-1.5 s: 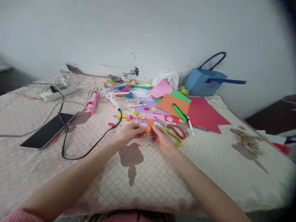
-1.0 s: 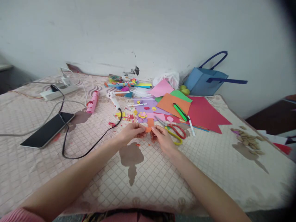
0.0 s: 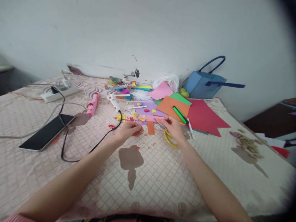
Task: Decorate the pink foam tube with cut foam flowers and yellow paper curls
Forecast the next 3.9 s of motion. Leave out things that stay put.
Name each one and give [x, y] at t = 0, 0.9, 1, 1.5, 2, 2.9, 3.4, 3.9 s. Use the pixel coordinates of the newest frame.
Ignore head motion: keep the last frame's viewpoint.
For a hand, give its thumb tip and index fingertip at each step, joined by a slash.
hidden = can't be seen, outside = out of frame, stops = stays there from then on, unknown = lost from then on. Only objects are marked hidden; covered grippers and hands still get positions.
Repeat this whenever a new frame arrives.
orange foam strip: [151, 128] [150, 126] [152, 121] [145, 126] [148, 126] [147, 123] [146, 121] [144, 122]
left hand: [144, 127]/[142, 130] [142, 126]/[140, 129] [142, 126]/[140, 128] [147, 130]/[144, 133] [142, 133]/[146, 128] [144, 130]/[144, 127] [142, 127]/[144, 125] [145, 129]/[144, 128]
right hand: [161, 120]/[162, 123] [153, 121]/[155, 121] [157, 117]/[158, 118] [151, 123]/[152, 123] [149, 130]/[150, 132] [148, 130]/[148, 128] [150, 130]/[149, 125] [148, 130]/[150, 128]

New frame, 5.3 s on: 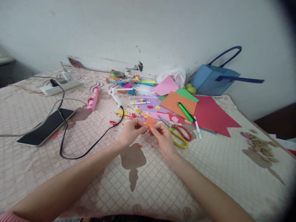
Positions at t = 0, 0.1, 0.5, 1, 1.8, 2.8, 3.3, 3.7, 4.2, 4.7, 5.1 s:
left hand: [149, 127]/[145, 129] [149, 127]/[145, 128] [149, 128]/[146, 123] [150, 128]/[148, 123] [151, 132]/[148, 128] [150, 129]/[147, 127] [150, 130]/[147, 127] [151, 129]/[148, 130] [151, 130]/[149, 130] [153, 136]/[149, 130] [154, 134]/[150, 130]
right hand: [152, 128]/[153, 131] [152, 128]/[154, 128] [154, 127]/[155, 123] [151, 128]/[153, 131] [151, 128]/[153, 132] [151, 129]/[152, 132] [151, 128]/[153, 132] [151, 128]/[152, 133] [152, 128]/[154, 134] [151, 128]/[155, 134] [154, 127]/[156, 132]

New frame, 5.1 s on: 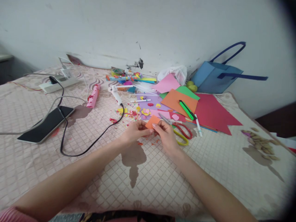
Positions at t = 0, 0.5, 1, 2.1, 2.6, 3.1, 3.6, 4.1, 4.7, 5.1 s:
orange foam strip: [153, 123] [153, 123] [153, 123] [145, 115] [145, 114] [142, 110] [139, 106] [145, 111] stops
scissors with yellow and red handles: [176, 129] [176, 129] [176, 129] [174, 128] [173, 127] [165, 128] [161, 134] stops
left hand: [154, 131]/[150, 128] [152, 125]/[148, 130] [153, 130]/[150, 133] [144, 117]/[139, 120] [143, 116]/[139, 119] [140, 111]/[137, 114] [136, 107]/[134, 111] [142, 112]/[139, 116] stops
right hand: [154, 125]/[156, 130] [159, 120]/[155, 128] [152, 126]/[153, 127] [169, 127]/[174, 125] [176, 133]/[182, 132] [162, 139]/[164, 133] [159, 138]/[161, 142] [157, 141]/[155, 142] stops

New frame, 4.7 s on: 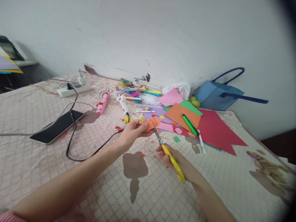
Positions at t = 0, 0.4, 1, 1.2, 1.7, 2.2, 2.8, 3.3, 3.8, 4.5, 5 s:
orange foam strip: [153, 123] [152, 124] [152, 123] [151, 123] [151, 123] [148, 125] [155, 143] [156, 146] stops
scissors with yellow and red handles: [164, 147] [164, 147] [163, 147] [163, 147] [163, 147] [163, 146] [173, 139] stops
left hand: [149, 124]/[146, 127] [150, 125]/[147, 127] [150, 124]/[146, 127] [149, 124]/[146, 127] [149, 124]/[145, 127] [149, 125]/[145, 127] [159, 142]/[154, 146] [160, 140]/[154, 148] [162, 149]/[155, 151] [161, 144]/[154, 148] [161, 144]/[155, 147]
right hand: [160, 153]/[159, 154] [161, 153]/[160, 155] [160, 152]/[162, 157] [159, 152]/[163, 158] [157, 155]/[163, 157] [157, 155]/[163, 157] [160, 146]/[163, 145] stops

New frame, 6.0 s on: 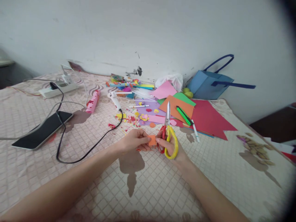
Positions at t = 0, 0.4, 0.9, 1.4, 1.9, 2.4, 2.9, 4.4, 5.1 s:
orange foam strip: [152, 141] [152, 141] [152, 140] [152, 140] [152, 141] [152, 141] [152, 142] [139, 120] [140, 121]
scissors with yellow and red handles: [168, 130] [168, 129] [167, 130] [167, 130] [167, 130] [166, 130] [167, 130] [154, 141] [154, 141]
left hand: [155, 139]/[148, 142] [155, 139]/[149, 142] [154, 137]/[149, 141] [154, 135]/[148, 141] [153, 135]/[149, 141] [151, 143]/[155, 136] [152, 140]/[150, 140] [140, 117]/[139, 122] [140, 117]/[139, 122]
right hand: [156, 138]/[159, 136] [156, 138]/[159, 136] [155, 138]/[158, 136] [155, 139]/[158, 136] [155, 139]/[158, 136] [155, 140]/[158, 137] [155, 137]/[158, 137] [149, 147]/[153, 150] [148, 148]/[154, 151]

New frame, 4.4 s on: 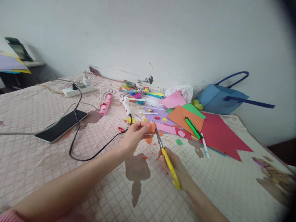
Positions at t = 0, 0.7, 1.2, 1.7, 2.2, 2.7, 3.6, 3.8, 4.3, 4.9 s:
orange foam strip: [151, 128] [152, 128] [152, 128] [152, 128] [152, 128] [151, 128] [150, 127] [150, 127] [157, 153] [158, 154]
scissors with yellow and red handles: [163, 150] [163, 151] [163, 151] [163, 151] [163, 150] [164, 150] [163, 150] [164, 149] [177, 143] [174, 143]
left hand: [152, 125]/[150, 129] [152, 125]/[150, 129] [152, 125]/[150, 129] [152, 125]/[150, 129] [152, 125]/[150, 129] [151, 124]/[149, 128] [151, 123]/[148, 128] [151, 124]/[147, 128] [162, 151]/[158, 155] [165, 153]/[159, 154]
right hand: [158, 156]/[161, 160] [157, 156]/[162, 161] [158, 156]/[162, 160] [158, 157]/[162, 161] [157, 155]/[163, 160] [158, 155]/[164, 160] [158, 156]/[164, 161] [158, 154]/[163, 160] [164, 149]/[167, 149] [163, 151]/[166, 151]

